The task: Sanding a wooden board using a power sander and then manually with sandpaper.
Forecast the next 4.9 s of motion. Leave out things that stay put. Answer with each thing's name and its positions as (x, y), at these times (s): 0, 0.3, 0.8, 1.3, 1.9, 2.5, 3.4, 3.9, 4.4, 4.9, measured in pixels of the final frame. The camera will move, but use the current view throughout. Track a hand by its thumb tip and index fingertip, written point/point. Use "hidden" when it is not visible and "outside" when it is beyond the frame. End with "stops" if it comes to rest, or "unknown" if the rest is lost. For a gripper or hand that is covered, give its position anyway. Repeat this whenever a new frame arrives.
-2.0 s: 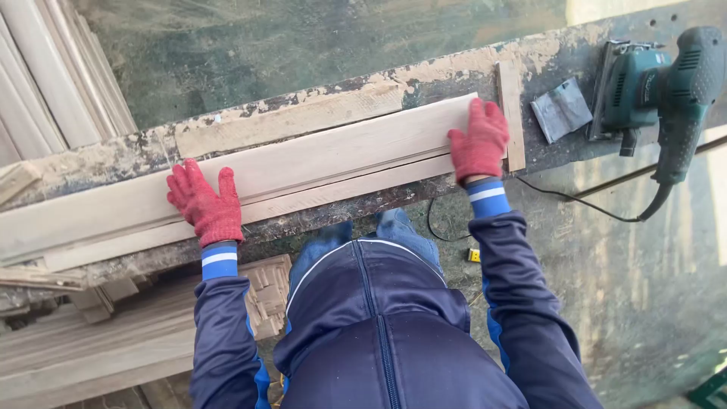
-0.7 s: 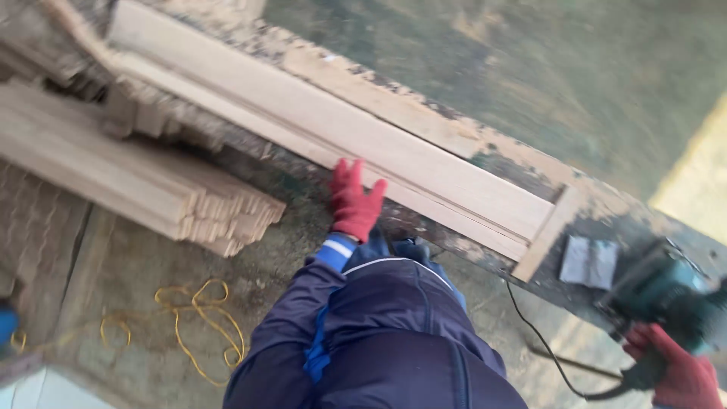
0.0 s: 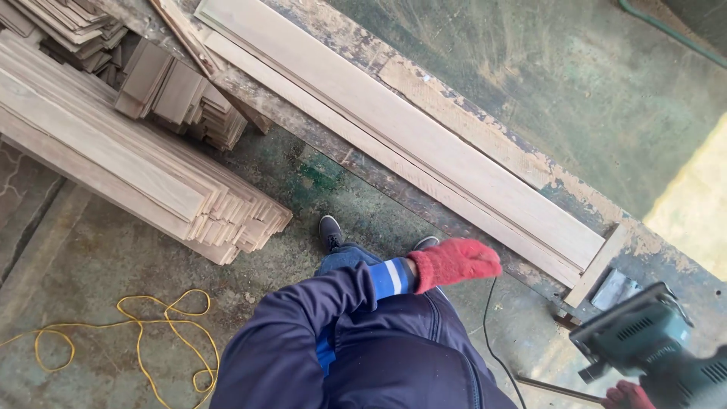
teal power sander: (653, 347) (525, 236) (394, 117) (385, 98) (300, 37) outside (363, 68) (461, 149) (403, 113) (279, 10)
left hand: (498, 261)/(494, 249) (484, 291)/(487, 263) (451, 132)/(456, 139) (433, 98)/(433, 110) (332, 22)/(345, 57) outside (401, 83)/(408, 99) (492, 180)/(499, 191) (443, 136)/(455, 147) (309, 1)/(332, 29)
right hand: (640, 382)/(637, 384) (510, 284)/(523, 284) (404, 156)/(417, 142) (404, 129)/(407, 108) (307, 59)/(317, 43) outside (364, 96)/(379, 92) (464, 174)/(472, 176) (406, 139)/(417, 137) (281, 28)/(294, 19)

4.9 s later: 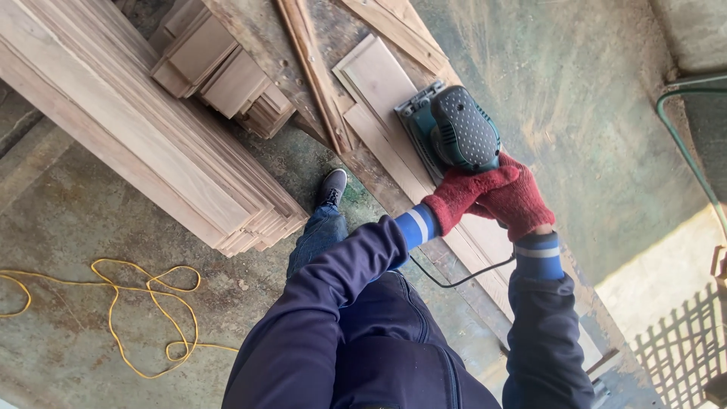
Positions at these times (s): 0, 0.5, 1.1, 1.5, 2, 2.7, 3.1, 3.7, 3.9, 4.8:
teal power sander: (452, 132) (365, 34) (427, 104) (391, 55) (411, 77) (535, 268) (549, 280) (467, 171) (429, 124) (433, 107)
left hand: (512, 171)/(495, 167) (429, 53)/(423, 71) (483, 133)/(472, 144) (451, 72)/(441, 87) (473, 107)/(465, 116) (589, 316)/(568, 300) (594, 326)/(582, 318) (526, 209)/(516, 202) (489, 158)/(480, 155) (487, 144)/(480, 143)
right hand: (466, 176)/(473, 160) (392, 85)/(400, 74) (442, 153)/(452, 143) (442, 86)/(431, 90) (430, 132)/(438, 118) (539, 301)/(550, 289) (546, 320)/(559, 311) (483, 219)/(492, 204) (449, 172)/(458, 157) (449, 162)/(459, 148)

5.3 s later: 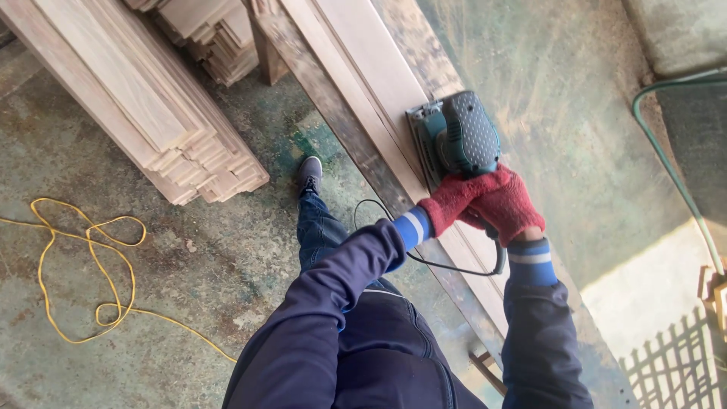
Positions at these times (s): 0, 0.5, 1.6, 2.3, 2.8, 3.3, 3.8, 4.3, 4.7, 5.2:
teal power sander: (457, 139) (525, 270) (391, 42) outside (453, 137) (532, 281) (534, 263) (445, 139) (401, 76) (489, 214)
left hand: (504, 173)/(495, 178) (566, 324)/(549, 314) (443, 68)/(435, 81) outside/(403, 11) (500, 172)/(493, 177) (575, 337)/(557, 328) (574, 324)/(562, 311) (494, 177)/(475, 176) (419, 99)/(425, 112) (532, 246)/(510, 240)
right hand: (458, 182)/(472, 174) (519, 313)/(530, 306) (399, 86)/(412, 80) (366, 26)/(382, 20) (456, 181)/(468, 178) (527, 325)/(536, 316) (534, 316)/(541, 303) (459, 180)/(462, 176) (426, 134)/(423, 135) (500, 266)/(501, 258)

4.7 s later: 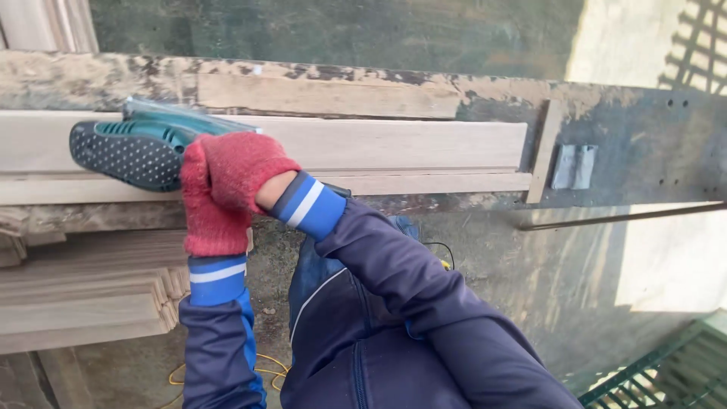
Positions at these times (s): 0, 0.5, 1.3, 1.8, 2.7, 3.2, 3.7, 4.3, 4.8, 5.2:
teal power sander: (153, 148) (368, 144) (537, 134) (469, 140) (506, 129) (498, 137) (366, 135) (215, 135) (81, 127) (6, 125)
left hand: (189, 147)/(216, 137) (423, 140)/(413, 135) (620, 146)/(594, 145) (529, 142)/(513, 144) (609, 124)/(578, 132) (584, 144)/(572, 142) (437, 132)/(431, 133) (259, 120)/(280, 120) (79, 115)/(139, 116) (1, 106)/(73, 113)
right hand: (244, 146)/(248, 143) (428, 163)/(426, 150) (581, 167)/(583, 161) (517, 176)/(512, 150) (564, 159)/(570, 160) (545, 163)/(541, 143) (423, 159)/(423, 137) (273, 153)/(275, 132) (167, 145)/(171, 118) (159, 140)/(171, 122)

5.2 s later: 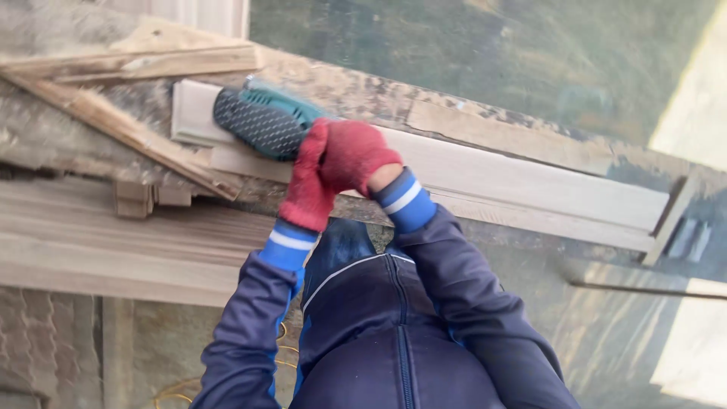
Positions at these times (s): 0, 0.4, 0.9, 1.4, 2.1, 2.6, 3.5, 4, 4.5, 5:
teal power sander: (273, 122) (358, 128) (500, 152) (584, 196) (441, 140) (284, 104) (367, 129) (531, 182) (640, 206) (680, 228)
left hand: (323, 117)/(334, 124) (433, 139)/(424, 142) (603, 199)/(573, 189) (672, 259)/(634, 249) (510, 172)/(493, 169) (318, 110)/(319, 109) (427, 142)/(434, 138) (674, 217)/(602, 204) outside/(720, 252) outside
right hand: (357, 153)/(364, 138) (426, 178)/(432, 166) (539, 223)/(547, 213) (617, 259)/(622, 253) (475, 208)/(480, 179) (322, 171)/(325, 130) (456, 172)/(478, 156) (629, 245)/(640, 229) (717, 271)/(719, 268) (725, 290)/(726, 292)

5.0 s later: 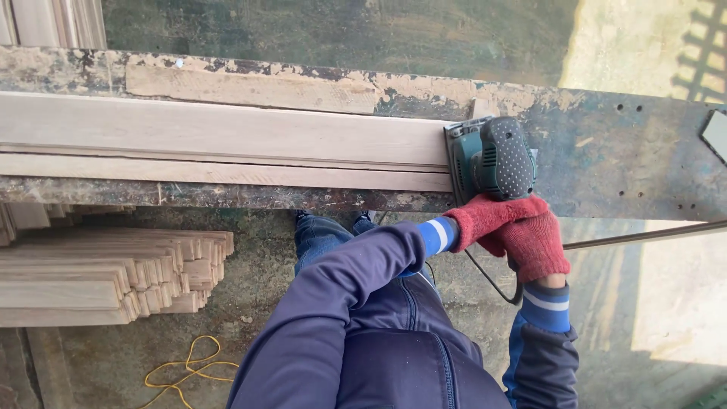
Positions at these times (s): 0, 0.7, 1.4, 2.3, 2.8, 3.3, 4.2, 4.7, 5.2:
teal power sander: (492, 160) (622, 163) (609, 166) (609, 166) (609, 166) (609, 166) hidden hidden hidden
gray sandpaper piece: (511, 170) (511, 170) (511, 170) (411, 156) (200, 119) (253, 136) (297, 116) (281, 144) (244, 147)
left hand: (547, 211)/(522, 208) (437, 220)/(448, 213) (282, 211)/(290, 208) outside (56, 88)/(16, 54) (55, 89)/(19, 55) (55, 92)/(10, 53) (31, 104)/outside outside
right hand: (492, 215)/(504, 218) (610, 211)/(623, 203) (496, 177)/(518, 165) (410, 177)/(412, 180) (176, 161)/(190, 119) (215, 175)/(238, 135) (234, 142)/(279, 115) (221, 145)/(269, 135) (183, 154)/(221, 137)

